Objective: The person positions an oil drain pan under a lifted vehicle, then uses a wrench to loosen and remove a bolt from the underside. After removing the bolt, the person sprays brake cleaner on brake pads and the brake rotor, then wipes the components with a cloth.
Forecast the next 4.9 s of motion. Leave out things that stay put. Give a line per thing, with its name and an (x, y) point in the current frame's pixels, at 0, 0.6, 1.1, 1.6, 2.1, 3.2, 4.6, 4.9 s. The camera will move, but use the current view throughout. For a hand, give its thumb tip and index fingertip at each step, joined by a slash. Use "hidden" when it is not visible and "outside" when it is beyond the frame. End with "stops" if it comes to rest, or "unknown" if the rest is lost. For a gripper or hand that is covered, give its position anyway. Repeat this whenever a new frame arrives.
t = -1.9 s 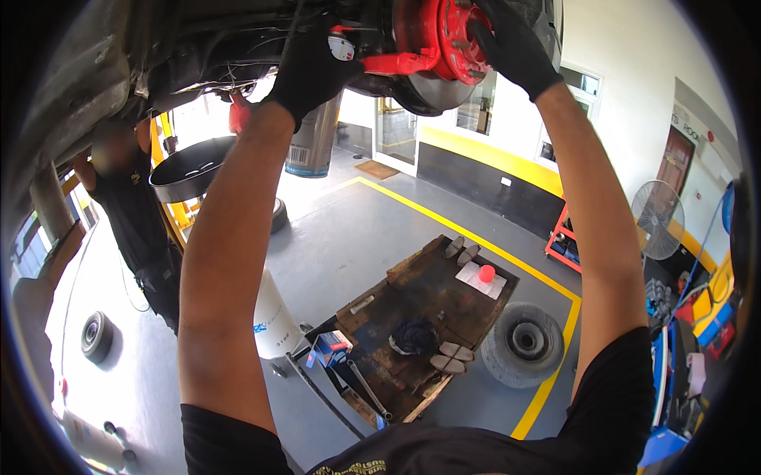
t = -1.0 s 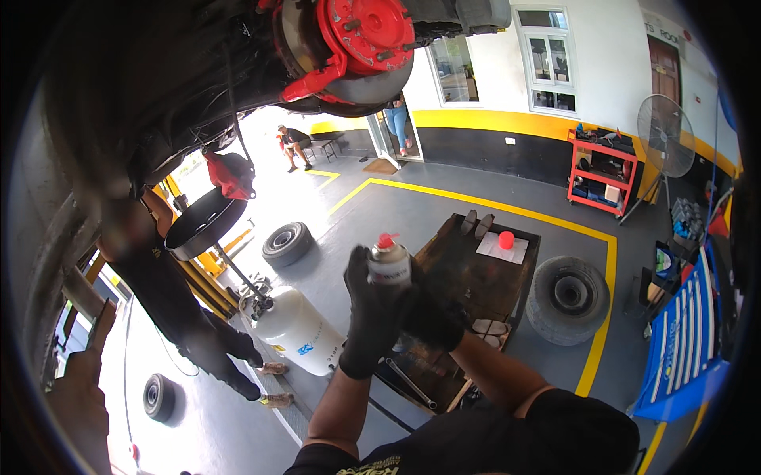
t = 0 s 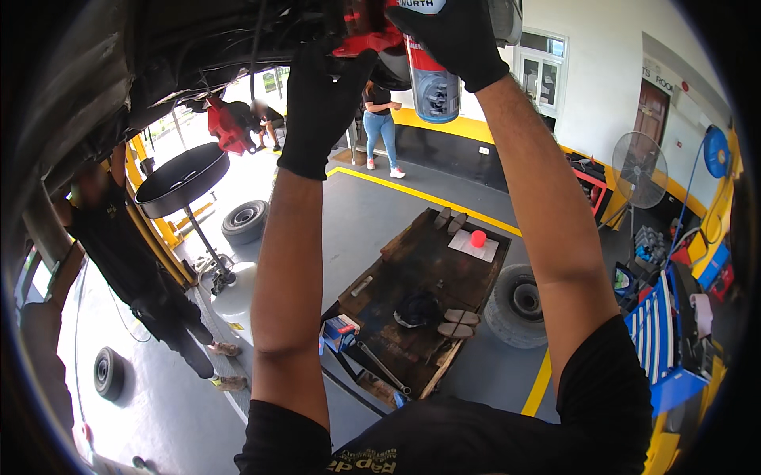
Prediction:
brake cleaner spray can: (430, 57) (406, 55) (403, 89) (392, 146) (431, 123) (472, 336) (404, 348) (404, 348)
left hand: (373, 63)/(347, 45) (368, 72)/(347, 50) (371, 96)/(348, 64) (397, 273)/(392, 253) (360, 354)/(357, 341) (481, 349)/(468, 325) (450, 382)/(435, 375) (453, 383)/(431, 371)
right hand: (395, 10)/outside (358, 5)/outside (357, 46)/outside (376, 160)/(376, 112) (373, 61)/(376, 7) (468, 347)/(472, 306) (469, 326)/(469, 324) (476, 317)/(474, 317)

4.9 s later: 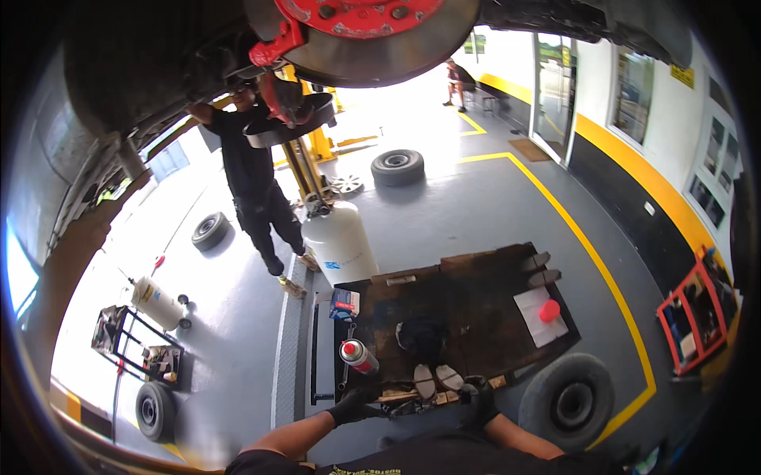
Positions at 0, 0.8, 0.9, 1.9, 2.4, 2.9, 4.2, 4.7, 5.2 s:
grey brake pad: (449, 378) (456, 347) (455, 345) (395, 328) (382, 333) (394, 327) (365, 355) (372, 342) (380, 329)
dark blue cloth: (421, 338) (421, 338) (421, 338) hidden hidden hidden (411, 327) (377, 328) (390, 305)
left hand: (383, 414)/(383, 390) (425, 366)/(421, 357) (427, 363)/(425, 353) (405, 334)/(419, 306) (389, 335)/(404, 305) (394, 331)/(413, 300) (339, 336)/(372, 332) (370, 323)/(375, 312) (380, 314)/(380, 301)
right hand: (465, 385)/(463, 383) (488, 355)/(482, 348) (486, 354)/(481, 347) (420, 352)/(404, 311) (406, 347)/(385, 317) (402, 291)/(388, 283) (421, 335)/(422, 328) (387, 333)/(385, 321) (383, 306)/(384, 292)

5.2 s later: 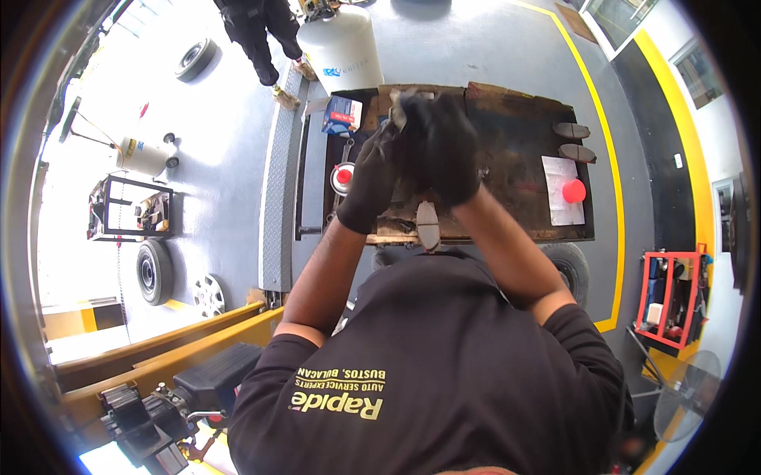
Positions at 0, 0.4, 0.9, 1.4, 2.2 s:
grey brake pad: (390, 163) (401, 149) (368, 115) (372, 99) (399, 134)
dark blue cloth: (416, 133) (443, 118) (396, 179) (398, 145) (460, 144)
left hand: (392, 141)/(393, 122) (413, 159)/(409, 125) (344, 97)/(375, 92) (350, 92)/(383, 88) (408, 149)/(398, 115)
right hand: (400, 131)/(405, 112) (435, 97)/(433, 89) (402, 176)/(396, 167) (396, 136)/(381, 125) (466, 111)/(463, 97)

